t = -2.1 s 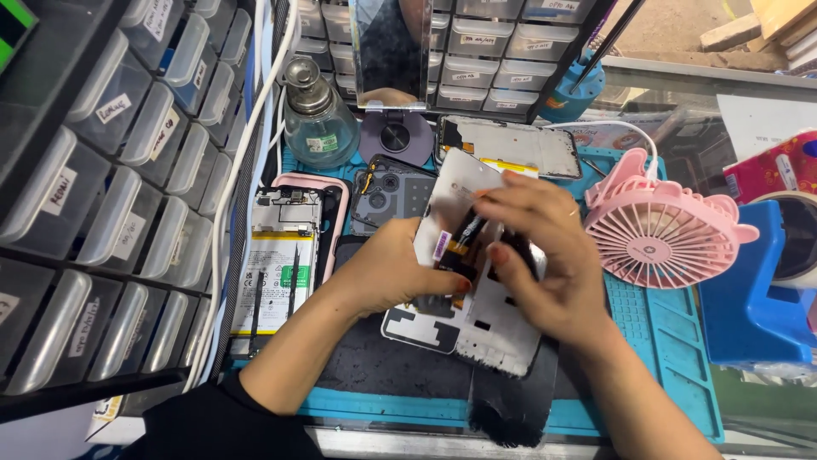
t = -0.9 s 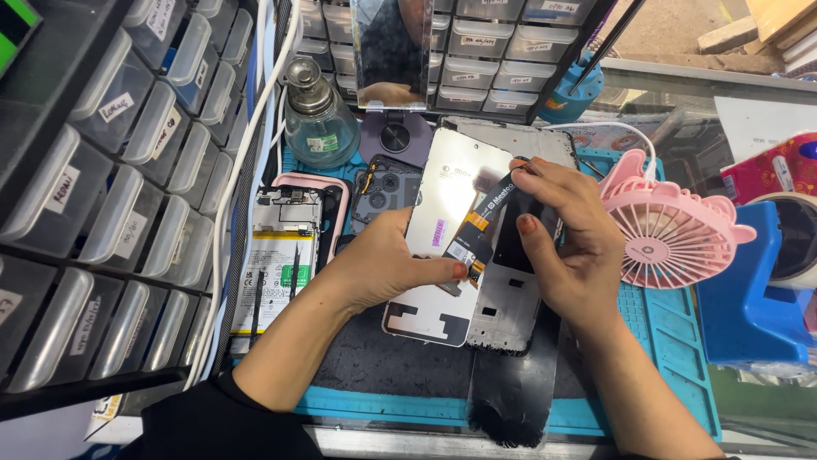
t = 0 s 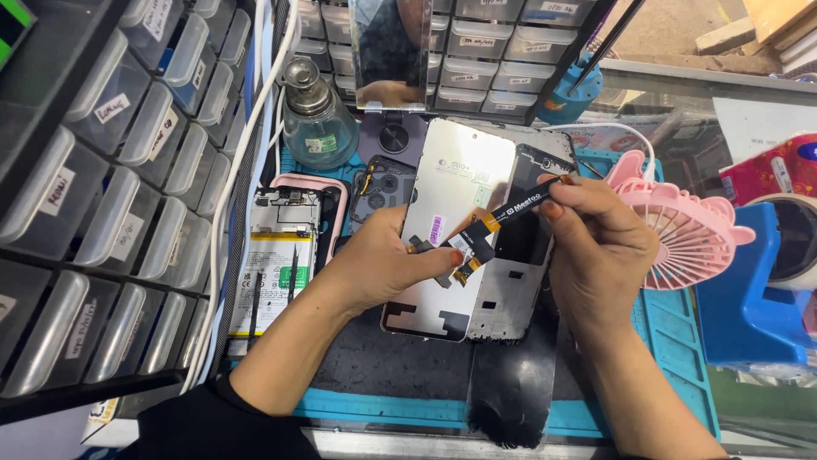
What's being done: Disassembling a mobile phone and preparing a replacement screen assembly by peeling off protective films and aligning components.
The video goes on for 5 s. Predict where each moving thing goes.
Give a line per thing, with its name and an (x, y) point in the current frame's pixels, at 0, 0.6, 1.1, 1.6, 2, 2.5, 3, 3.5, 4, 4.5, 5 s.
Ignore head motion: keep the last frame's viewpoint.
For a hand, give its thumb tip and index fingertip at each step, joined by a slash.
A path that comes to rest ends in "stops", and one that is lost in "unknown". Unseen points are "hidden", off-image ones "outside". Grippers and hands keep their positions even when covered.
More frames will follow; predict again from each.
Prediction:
silver-backed replacement screen with flex cable: (449, 230) (451, 231) (454, 231) (453, 232) (452, 233) (456, 235) (444, 216) (428, 194) (427, 201) (449, 226) (453, 229)
silver and black phone midframe: (520, 249) (519, 249) (520, 250) (515, 261) (512, 260) (520, 246) (515, 223) (513, 192) (522, 191) (521, 240) (535, 250)
left hand: (460, 258)/(459, 245) (460, 263)/(454, 253) (462, 273)/(454, 256) (450, 200)/(454, 246) (472, 237)/(485, 222) (479, 277)/(482, 241) (458, 245)/(458, 216) (451, 214)/(450, 196) (458, 197)/(453, 194) (471, 219)/(470, 224) (466, 230)/(466, 240)
right hand: (546, 206)/(557, 192) (544, 209)/(557, 197) (537, 214)/(551, 193) (517, 223)/(528, 211) (504, 235)/(514, 226) (494, 244)/(496, 240) (535, 213)/(545, 196) (530, 193)/(521, 183) (540, 185)/(540, 181) (594, 163)/(546, 171) (597, 163)/(569, 179)

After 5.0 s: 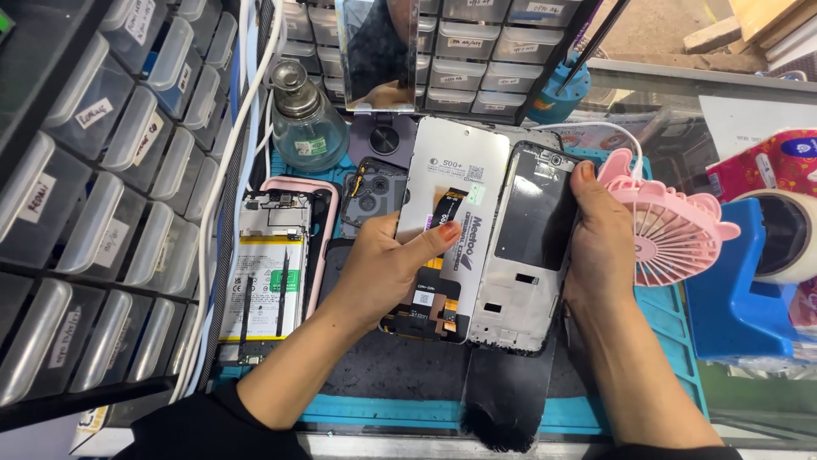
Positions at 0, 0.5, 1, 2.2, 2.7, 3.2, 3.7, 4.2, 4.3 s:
silver-backed replacement screen with flex cable: (444, 229) (446, 229) (396, 199) (438, 238) (433, 238) (430, 233) (432, 235) (431, 227) (432, 225)
silver and black phone midframe: (526, 248) (527, 248) (552, 223) (504, 292) stops
left hand: (457, 230)/(458, 239) (459, 220)/(459, 237) (405, 174)/(407, 174) (454, 231)/(444, 217) (451, 237)/(440, 215) (448, 230)/(435, 200) (448, 231)/(452, 208) (435, 216)/(429, 183) (436, 215)/(428, 183)
right hand: (586, 161)/(559, 177) (588, 161)/(559, 178) (648, 154)/(606, 161) unknown

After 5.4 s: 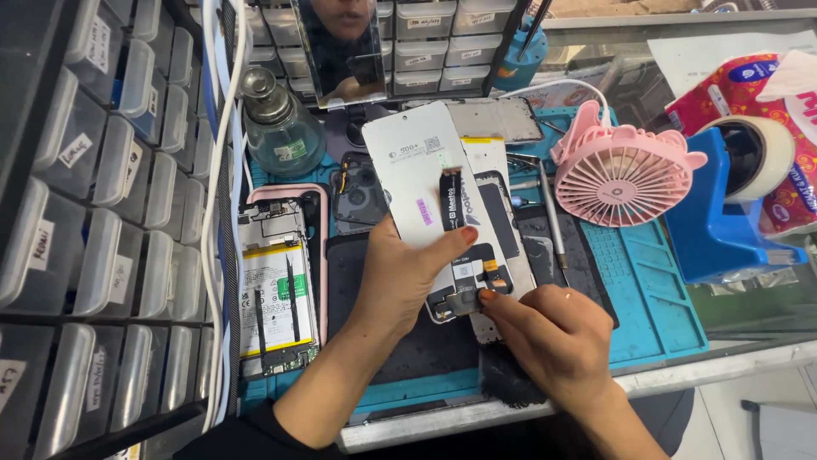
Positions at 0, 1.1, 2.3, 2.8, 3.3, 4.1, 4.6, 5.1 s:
silver-backed replacement screen with flex cable: (437, 210) (433, 210) (419, 200) (416, 195) (400, 183) (408, 182) (398, 186) (405, 192)
left hand: (473, 230)/(455, 201) (465, 227)/(452, 198) (456, 222)/(440, 201) (452, 221)/(438, 208) (440, 210)/(423, 195) (450, 216)/(439, 211) (448, 223)/(428, 193) (448, 223)/(428, 192)
right hand: (493, 300)/(490, 295) (487, 301)/(480, 294) (490, 298)/(528, 232) (503, 285)/(536, 230) (509, 282)/(524, 229) (474, 274)/(514, 208) (462, 291)/(477, 308) (452, 309)/(453, 300)

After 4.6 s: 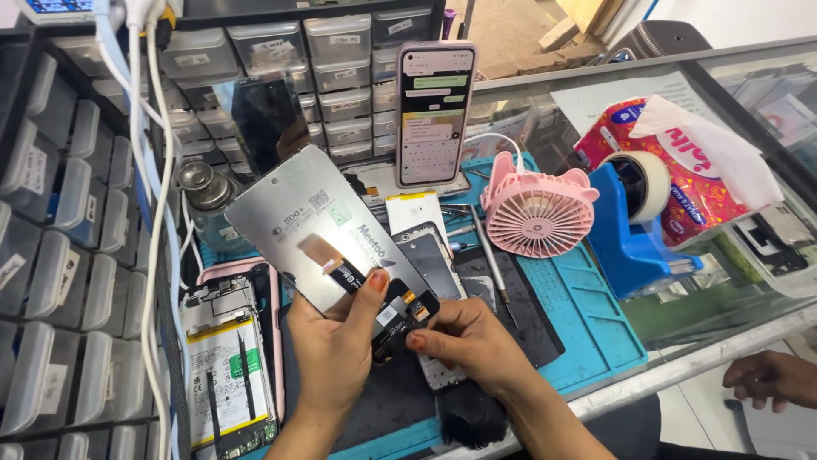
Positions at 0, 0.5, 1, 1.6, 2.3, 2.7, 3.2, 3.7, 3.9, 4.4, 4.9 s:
silver-backed replacement screen with flex cable: (334, 248) (341, 252) (331, 246) (310, 247) (408, 231) (667, 201) (615, 236) (629, 237) stops
left hand: (381, 277)/(362, 252) (382, 277)/(363, 249) (374, 267)/(357, 245) (369, 269)/(364, 262) (436, 342)/(397, 252) (368, 271)/(362, 223) (338, 255)/(340, 223) (336, 253)/(338, 222) (345, 259)/(347, 229) (349, 257)/(350, 229) (381, 288)/(377, 304)
right hand: (408, 337)/(426, 351) (401, 357)/(402, 347) (416, 324)/(410, 296) (414, 325)/(409, 325) (466, 315)/(467, 334) (653, 276)/(655, 287) (623, 278)/(629, 306) (642, 272)/(647, 296) (641, 272)/(642, 303) (639, 280)/(642, 283) (642, 278)/(642, 282)

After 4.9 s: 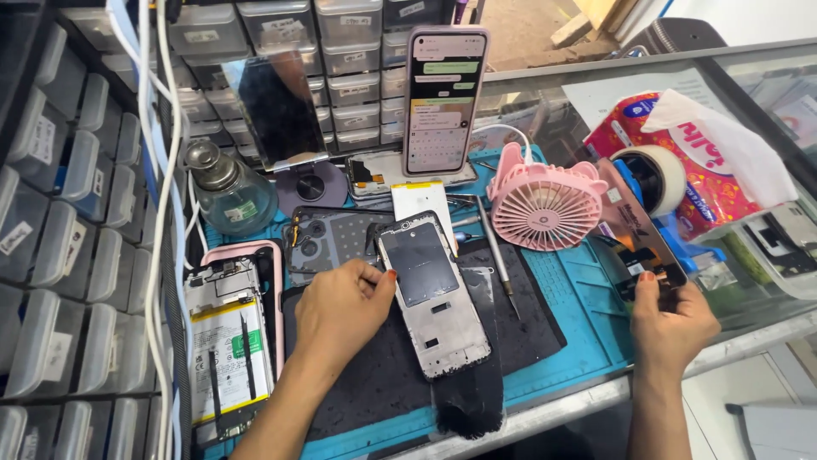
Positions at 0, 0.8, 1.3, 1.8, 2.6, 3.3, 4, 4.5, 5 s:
silver-backed replacement screen with flex cable: (636, 231) (639, 229) (639, 228) (636, 231) (632, 215) hidden hidden hidden hidden
silver and black phone midframe: (433, 294) (433, 294) (433, 294) (433, 294) (433, 294) (420, 308) (419, 305) (411, 299) (404, 238)
small black flex cable part: (373, 239) (373, 239) (373, 239) hidden hidden (371, 233) (356, 229) stops
left hand: (389, 275)/(385, 291) (390, 278)/(369, 318) (387, 279)/(370, 309) (385, 280)/(370, 304) (390, 278)/(372, 298) (384, 271)/(371, 273) (358, 249)/(340, 274) (393, 259)/(381, 281) (372, 228)/(373, 241)
right hand: (652, 276)/(651, 280) (659, 275)/(661, 304) (659, 274)/(661, 303) (698, 294)/(682, 286) (680, 275)/(644, 262) (655, 275)/(670, 276) (657, 275)/(670, 276) (668, 275)/(681, 277) (479, 211)/(475, 194)

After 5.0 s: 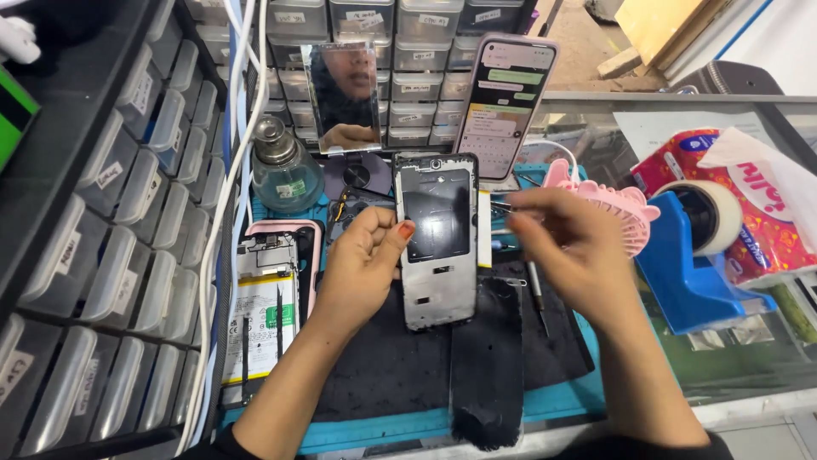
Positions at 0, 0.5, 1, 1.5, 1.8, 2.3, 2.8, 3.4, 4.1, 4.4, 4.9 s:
silver and black phone midframe: (437, 241) (420, 262) (430, 263) (425, 273) (432, 289) (446, 315) (447, 322) stops
left hand: (409, 227)/(406, 240) (386, 219)/(403, 240) (422, 235)/(423, 236) (416, 244)/(421, 240) (424, 270)/(426, 271) (444, 289)/(434, 296) (448, 294)/(451, 293) (446, 295)/(442, 300) stops
right hand: (518, 224)/(516, 207) (454, 258)/(458, 227) (466, 247)/(463, 228) (475, 218)/(477, 189) (480, 172)/(497, 136) (480, 177)/(499, 132) (477, 175)/(498, 130) (481, 177)/(498, 140) (482, 171)/(511, 129) (482, 172)/(514, 131) (483, 173)/(504, 138)

